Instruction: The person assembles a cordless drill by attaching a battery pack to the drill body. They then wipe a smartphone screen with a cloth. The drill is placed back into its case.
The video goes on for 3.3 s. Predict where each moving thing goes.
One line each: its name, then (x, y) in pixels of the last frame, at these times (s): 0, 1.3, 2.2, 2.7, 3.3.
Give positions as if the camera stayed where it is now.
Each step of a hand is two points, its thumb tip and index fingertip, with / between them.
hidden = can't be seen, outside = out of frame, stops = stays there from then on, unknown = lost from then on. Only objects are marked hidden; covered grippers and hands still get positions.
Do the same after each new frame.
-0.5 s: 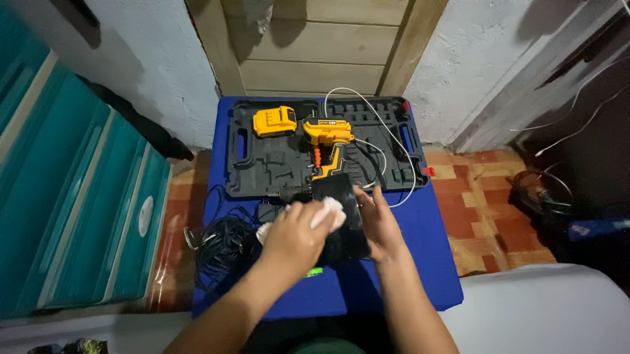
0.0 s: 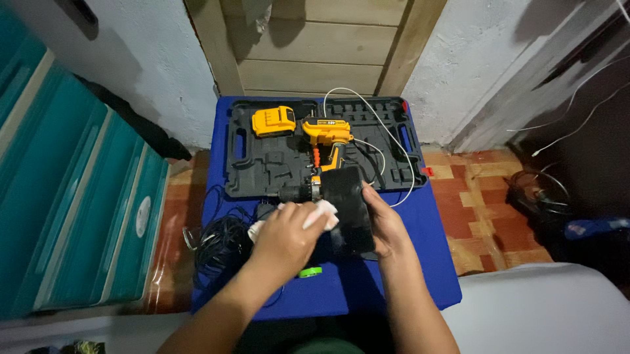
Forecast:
white cloth: (317, 215) (328, 236) (323, 228) (325, 233) (326, 239)
left hand: (317, 234)/(324, 217) (328, 256)/(342, 238) (321, 249)/(335, 228) (323, 257)/(335, 234) (330, 252)/(328, 235)
right hand: (365, 190)/(350, 176) (368, 186)/(351, 173) (369, 185)/(352, 172) (363, 189)/(347, 186) (370, 205)/(348, 188)

